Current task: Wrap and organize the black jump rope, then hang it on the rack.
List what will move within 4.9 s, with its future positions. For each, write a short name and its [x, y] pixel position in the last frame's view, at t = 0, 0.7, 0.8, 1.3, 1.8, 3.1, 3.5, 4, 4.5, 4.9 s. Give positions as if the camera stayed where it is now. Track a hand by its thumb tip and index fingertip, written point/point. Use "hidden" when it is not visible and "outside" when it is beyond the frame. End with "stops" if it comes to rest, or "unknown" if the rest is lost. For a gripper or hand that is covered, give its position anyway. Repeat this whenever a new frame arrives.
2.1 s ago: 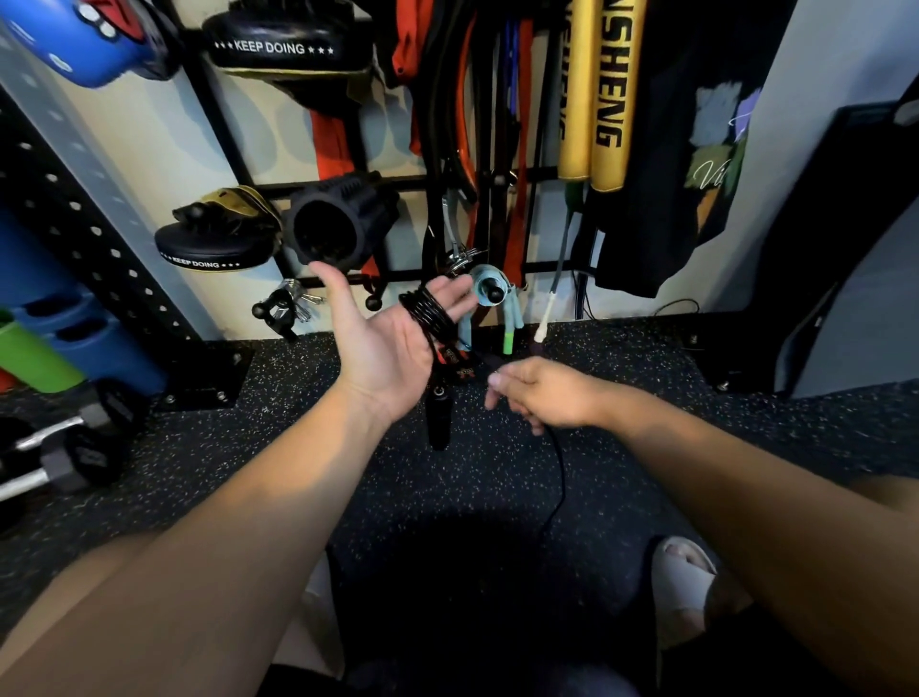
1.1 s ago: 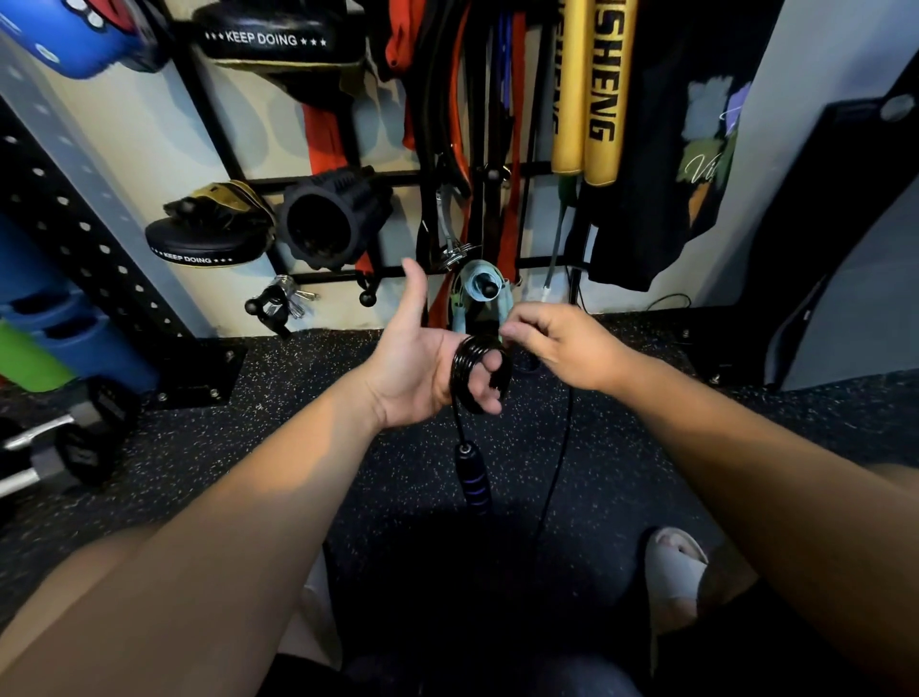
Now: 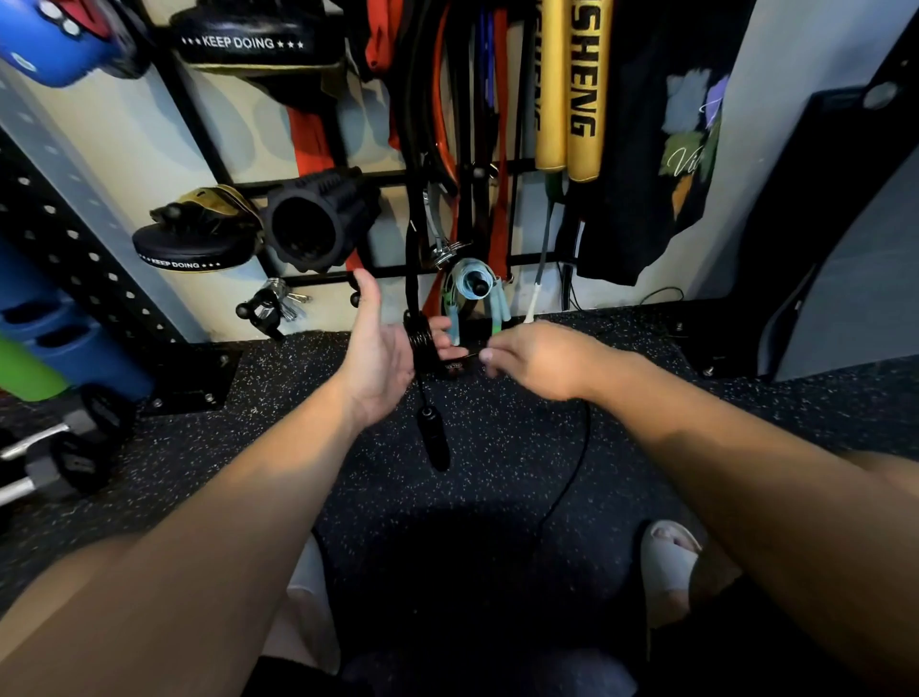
black jump rope with blue-striped handles: [424, 349] [440, 338] [423, 330] [441, 390] [442, 385] [378, 318] [444, 389] [430, 343] [396, 335] [445, 399]
left hand: [371, 279]/[458, 335] [336, 238]/[442, 322] [339, 232]/[427, 310] [449, 306]/[464, 382] [442, 298]/[473, 376] [302, 262]/[405, 286] [425, 303]/[491, 379] [331, 260]/[453, 322] [353, 268]/[439, 322] [427, 293]/[489, 412]
right hand: [481, 353]/[490, 380] [559, 369]/[568, 378] [564, 385]/[581, 393] [488, 332]/[473, 284] [472, 341]/[487, 368] [460, 383]/[469, 411] [465, 352]/[472, 347] [477, 352]/[474, 380] [441, 370]/[445, 386] [461, 358]/[475, 357]

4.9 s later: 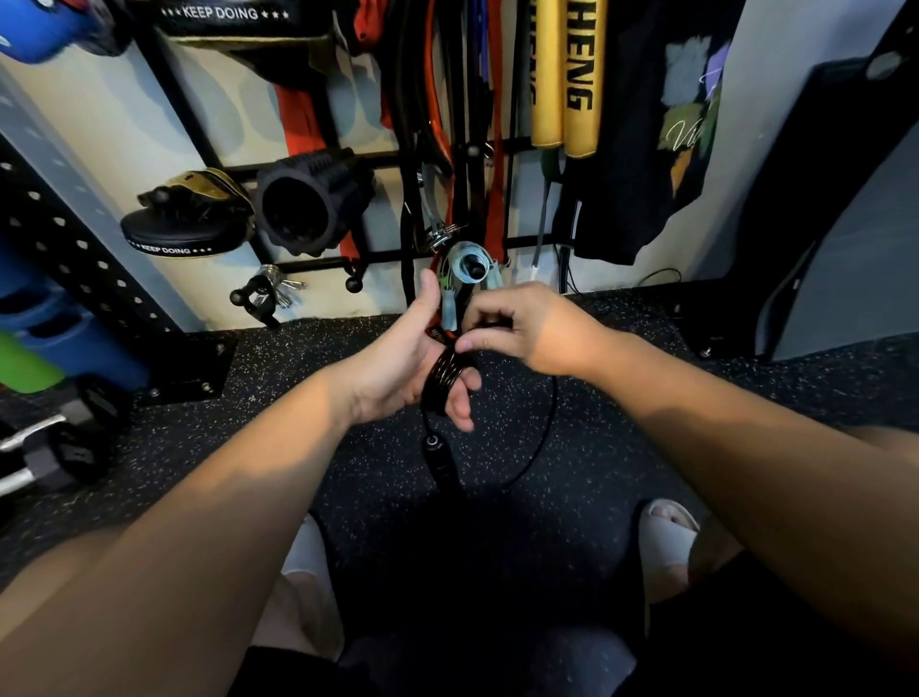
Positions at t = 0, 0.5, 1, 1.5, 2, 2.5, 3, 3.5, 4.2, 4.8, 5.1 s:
black jump rope with blue-striped handles: [442, 379] [397, 300] [423, 337] [448, 355] [391, 291] [435, 385] [455, 340] [392, 311] [451, 400] [457, 360] [449, 354]
left hand: [422, 271]/[487, 391] [276, 237]/[420, 255] [396, 258]/[472, 318] [376, 244]/[460, 360] [273, 233]/[412, 245] [446, 300]/[468, 390] [345, 234]/[442, 342] [311, 229]/[423, 272] [433, 287]/[452, 423] [440, 272]/[462, 375] [411, 253]/[438, 333]
right hand: [457, 338]/[472, 337] [474, 357]/[473, 379] [437, 357]/[440, 362] [476, 320]/[502, 346] [468, 382]/[486, 412] [443, 373]/[464, 392] [476, 328]/[497, 367] [427, 379]/[434, 405] [466, 387]/[444, 366] [458, 351]/[459, 341] [448, 338]/[454, 337]

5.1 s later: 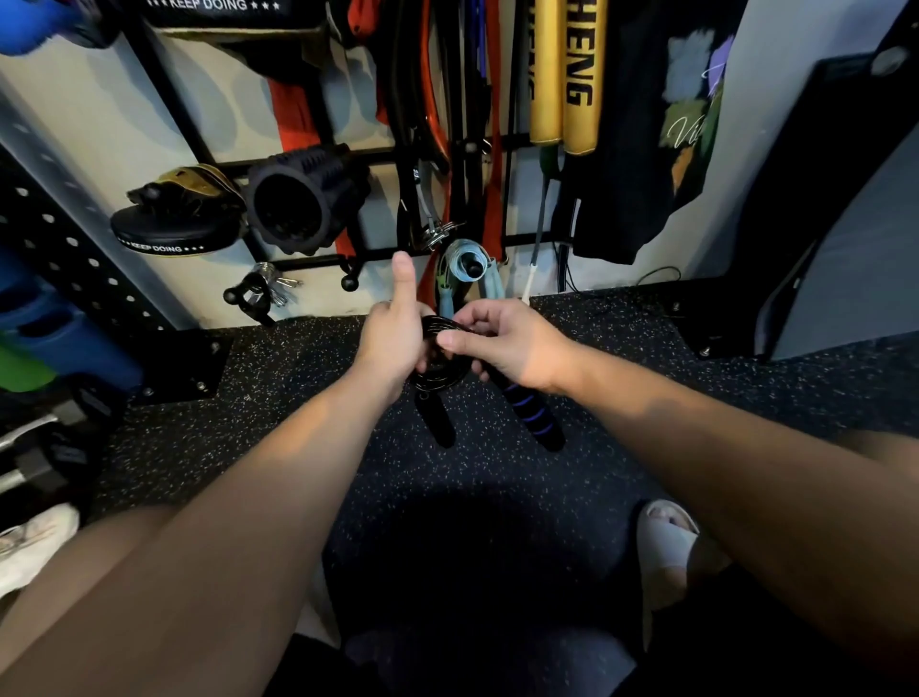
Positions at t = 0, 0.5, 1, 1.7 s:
black jump rope with blue-striped handles: [445, 356] [470, 310] [480, 286] [474, 272]
left hand: [406, 253]/[434, 335] [458, 290]/[469, 291] [464, 275]/[467, 270] [460, 262]/[463, 256]
right hand: [444, 340]/[451, 339] [481, 295]/[478, 289] [485, 276]/[489, 273] [480, 260]/[478, 256]

